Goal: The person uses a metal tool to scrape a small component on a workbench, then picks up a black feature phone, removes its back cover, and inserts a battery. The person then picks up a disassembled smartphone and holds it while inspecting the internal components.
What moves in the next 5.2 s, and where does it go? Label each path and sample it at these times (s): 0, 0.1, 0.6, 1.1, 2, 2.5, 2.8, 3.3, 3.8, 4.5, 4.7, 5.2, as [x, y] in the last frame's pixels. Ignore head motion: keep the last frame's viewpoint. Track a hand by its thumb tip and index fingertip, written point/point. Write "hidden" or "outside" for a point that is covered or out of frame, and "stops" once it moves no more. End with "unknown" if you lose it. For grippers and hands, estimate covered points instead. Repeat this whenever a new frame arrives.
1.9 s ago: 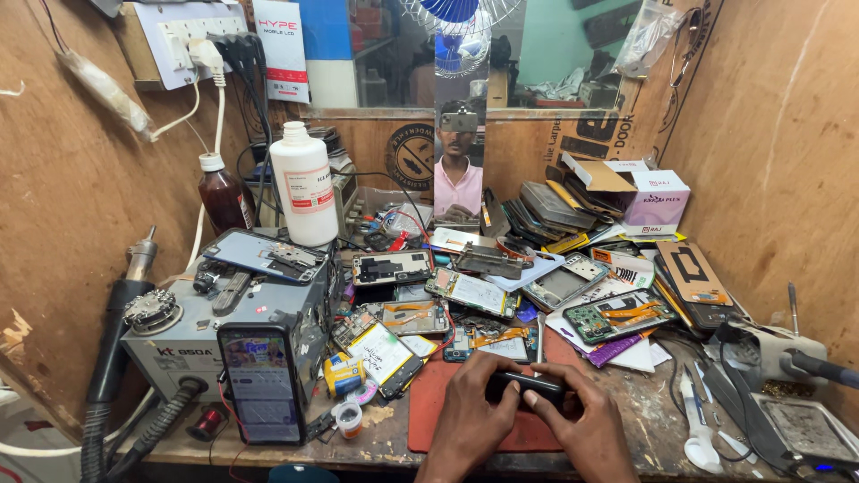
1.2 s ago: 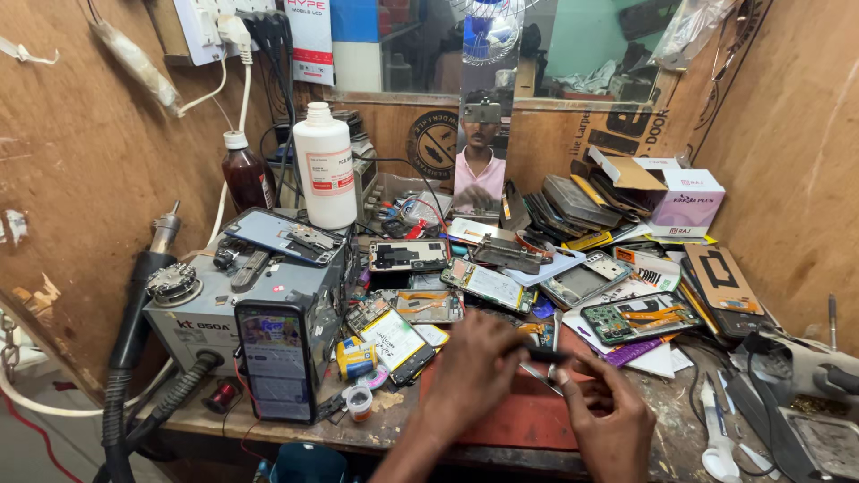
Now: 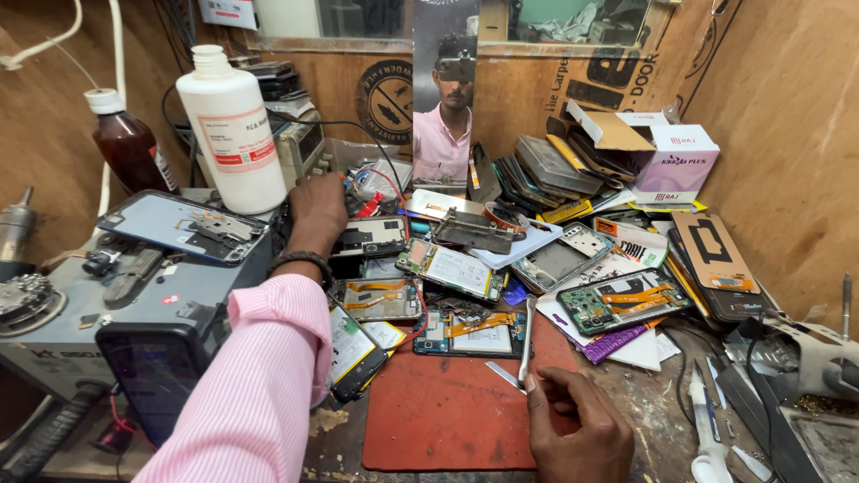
opened smartphone with orange flex cable: hidden hidden hidden hidden hidden [394, 270] [395, 255] [408, 257] [461, 233] [494, 407] [494, 411] [495, 419]
white smartphone battery: hidden hidden hidden hidden hidden hidden [396, 267] [406, 275] [440, 320] [504, 408] [502, 412] [506, 418]
white and black phone midframe: [369, 236] [369, 236] [369, 236] hidden hidden [384, 218] [402, 211] [392, 234] [379, 265] stops
left hand: [332, 200]/[335, 193] [337, 200]/[334, 192] [363, 215]/[344, 194] [366, 251]/[382, 226] [402, 253]/[392, 243] [406, 258]/[384, 246] [393, 243]/[372, 231] [400, 255]/[400, 221] [458, 232]/[460, 177] [449, 362]/[436, 366] [442, 362]/[438, 369] [472, 468]/[450, 379]
right hand: [534, 383]/[542, 370] [534, 382]/[542, 370] [538, 377]/[547, 373] [545, 380]/[551, 378] [548, 384]/[554, 381] [546, 380]/[553, 379] [549, 380]/[556, 380] [546, 382]/[553, 383] [544, 394]/[552, 391] [550, 409]/[555, 379] [544, 404]/[548, 377] [551, 404]/[554, 381]

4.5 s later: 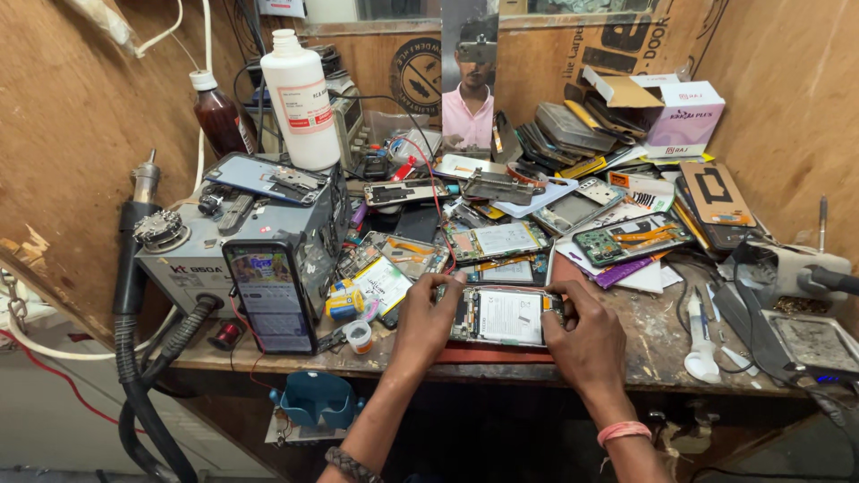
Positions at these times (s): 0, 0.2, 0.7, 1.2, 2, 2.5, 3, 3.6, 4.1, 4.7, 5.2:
opened smartphone with orange flex cable: [502, 317] [501, 319] [502, 323] [516, 320] [504, 286] [508, 306] [515, 316] stops
white smartphone battery: [510, 317] [508, 319] [512, 322] [521, 318] [503, 286] [505, 305] [511, 315] stops
slim metal tool: [549, 268] [549, 268] [549, 268] [549, 268] [560, 271] [567, 273] [559, 269] stops
left hand: [462, 278]/[451, 289] [457, 277]/[453, 289] [484, 357]/[464, 294] [495, 357]/[476, 290] [498, 317]/[469, 260] [505, 335]/[480, 269] [492, 340]/[488, 264] [455, 293]/[469, 275] [473, 298]/[474, 293] [465, 315]/[477, 301] [472, 301]/[484, 292]
right hand: [550, 314]/[554, 292] [544, 310]/[548, 291] [550, 308]/[553, 294] [582, 303]/[560, 287] [543, 309]/[553, 302] [592, 290]/[595, 284] [529, 335]/[528, 288] [558, 318]/[545, 270] [516, 331]/[532, 285] [516, 325]/[538, 286] [518, 323]/[539, 286]

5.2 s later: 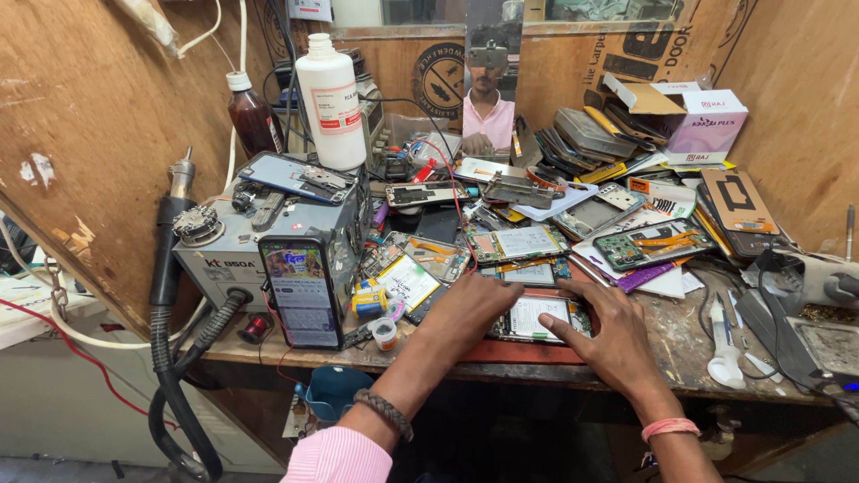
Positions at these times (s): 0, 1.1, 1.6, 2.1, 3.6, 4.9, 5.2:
left hand: [497, 300]/[509, 292] [501, 303]/[510, 296] [497, 311]/[506, 302] [482, 292]/[487, 278] [492, 310]/[494, 299] stops

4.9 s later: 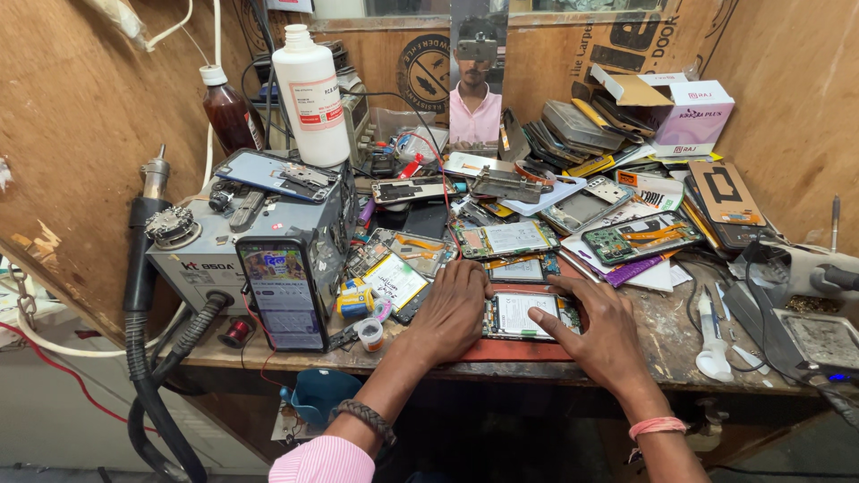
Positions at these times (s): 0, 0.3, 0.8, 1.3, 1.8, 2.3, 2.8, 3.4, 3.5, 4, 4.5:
white smartphone battery: [525, 314] [525, 315] [524, 314] [527, 312] [526, 311] [529, 311] [536, 313] [532, 291] [543, 285] [606, 265] [589, 278]
left hand: [473, 302]/[482, 291] [475, 301]/[483, 288] [492, 291]/[485, 277] [470, 296]/[482, 293] [476, 299]/[481, 291] [502, 309]/[496, 300] [522, 334]/[521, 325] [514, 293]/[508, 270] [497, 284]/[492, 259] [477, 287]/[488, 271] [466, 290]/[485, 270]
right hand: [532, 316]/[554, 282] [532, 315]/[554, 282] [532, 316]/[553, 283] [520, 343]/[543, 281] [580, 302]/[568, 270] [577, 307]/[565, 278] [536, 350]/[540, 282] [544, 310]/[542, 291] [554, 300]/[557, 286] [607, 283]/[620, 270] [564, 301]/[597, 268]

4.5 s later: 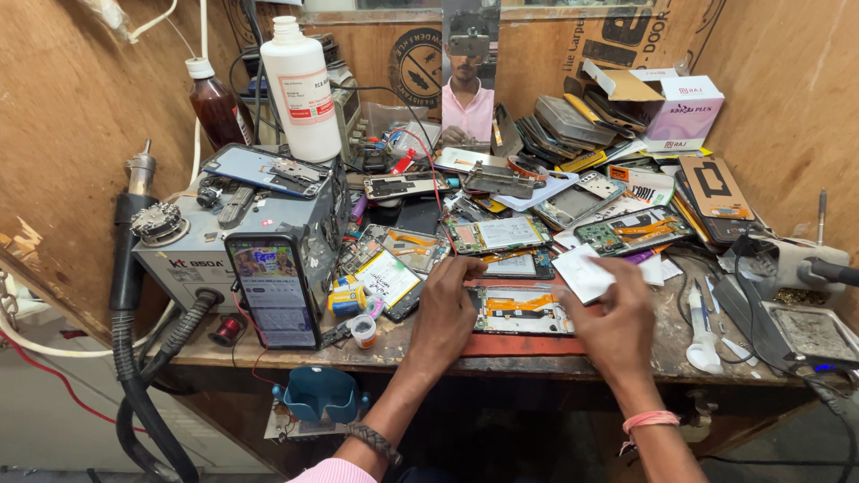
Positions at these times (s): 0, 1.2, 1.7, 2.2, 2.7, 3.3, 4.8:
opened smartphone with orange flex cable: [521, 311] [527, 286] [535, 279] [524, 278] [551, 253] stops
white smartphone battery: [582, 272] [597, 261] stops
left hand: [459, 285]/[478, 266] [486, 272]/[468, 240] [497, 260]/[495, 250] [487, 248]/[495, 247] [527, 247]/[515, 234] [535, 245]/[532, 230] [535, 244]/[536, 229]
right hand: [557, 296]/[590, 262] [530, 327]/[552, 263] [533, 308]/[559, 267] [541, 279]/[528, 269] [556, 274]/[559, 246] [542, 279]/[543, 246] [546, 288]/[543, 257]

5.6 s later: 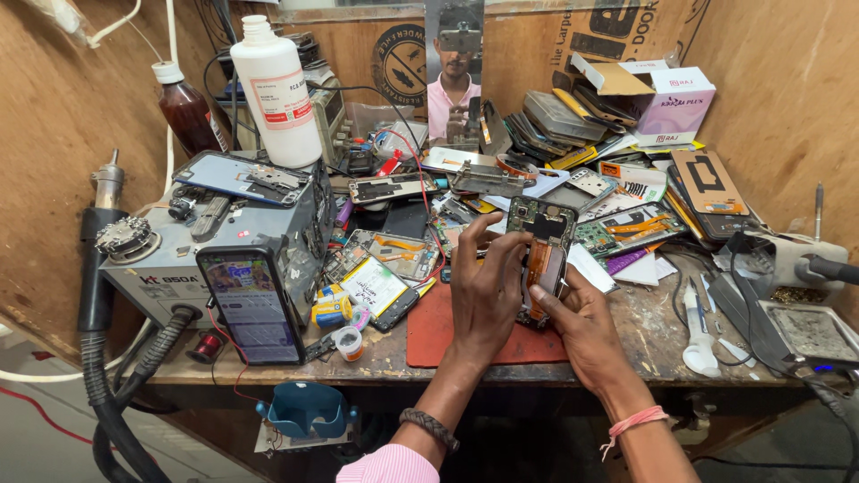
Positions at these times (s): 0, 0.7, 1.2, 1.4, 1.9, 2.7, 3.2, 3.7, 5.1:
right hand: [535, 290]/[532, 257] [535, 293]/[531, 260] [535, 292]/[531, 258] [534, 292]/[530, 258] [535, 292]/[531, 260] [532, 293]/[524, 268] [527, 296]/[518, 281] stops

